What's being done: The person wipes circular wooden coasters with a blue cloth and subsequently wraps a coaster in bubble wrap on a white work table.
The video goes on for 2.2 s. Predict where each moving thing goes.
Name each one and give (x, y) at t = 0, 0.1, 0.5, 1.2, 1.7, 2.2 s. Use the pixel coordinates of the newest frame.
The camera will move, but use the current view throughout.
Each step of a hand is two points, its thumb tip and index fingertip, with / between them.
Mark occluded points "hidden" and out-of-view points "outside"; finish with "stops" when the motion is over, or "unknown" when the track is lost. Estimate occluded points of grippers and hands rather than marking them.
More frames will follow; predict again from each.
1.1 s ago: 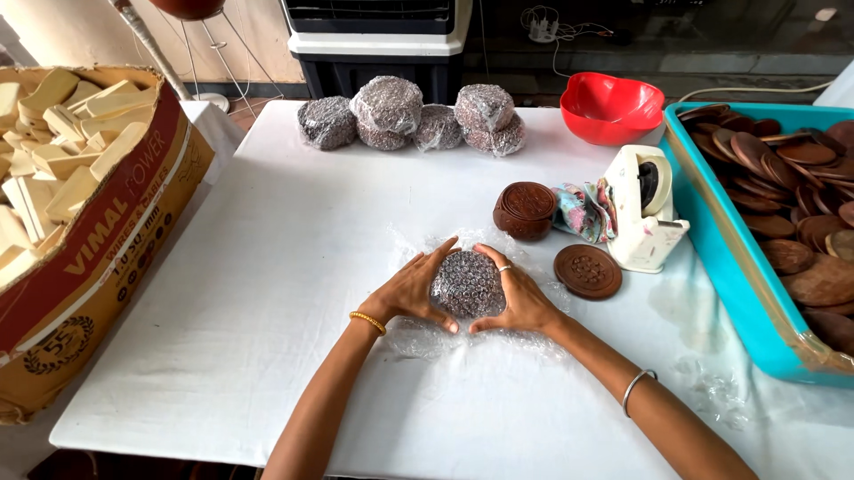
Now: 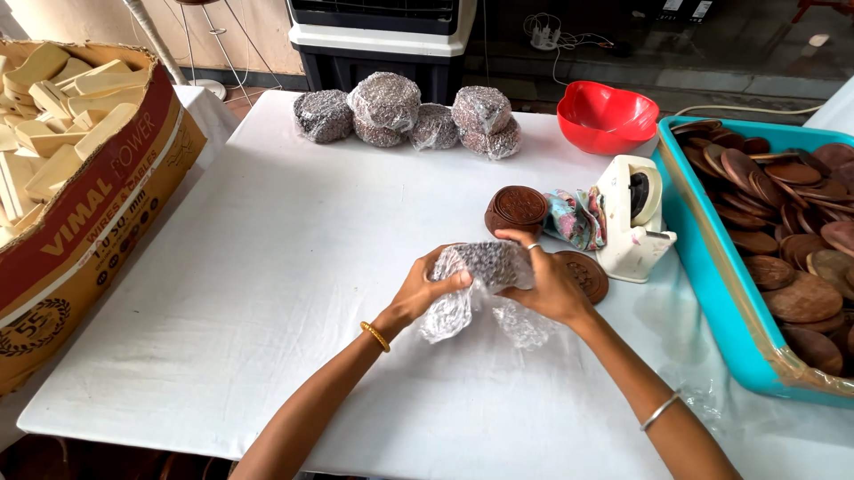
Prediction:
round wooden coaster set: (483, 264) (489, 262) (482, 281) (471, 294) stops
clear bubble wrap sheet: (480, 285) (484, 283) (484, 306) (492, 322) (482, 320) (475, 318)
left hand: (470, 282)/(463, 250) (459, 272)/(445, 252) (465, 278)/(452, 288) (447, 310)/(430, 236) (446, 265)/(430, 240) (416, 243)/(446, 244)
right hand: (494, 298)/(500, 232) (491, 295)/(504, 235) (494, 281)/(503, 287) (564, 309)/(516, 279) (536, 299)/(513, 262) (489, 285)/(481, 284)

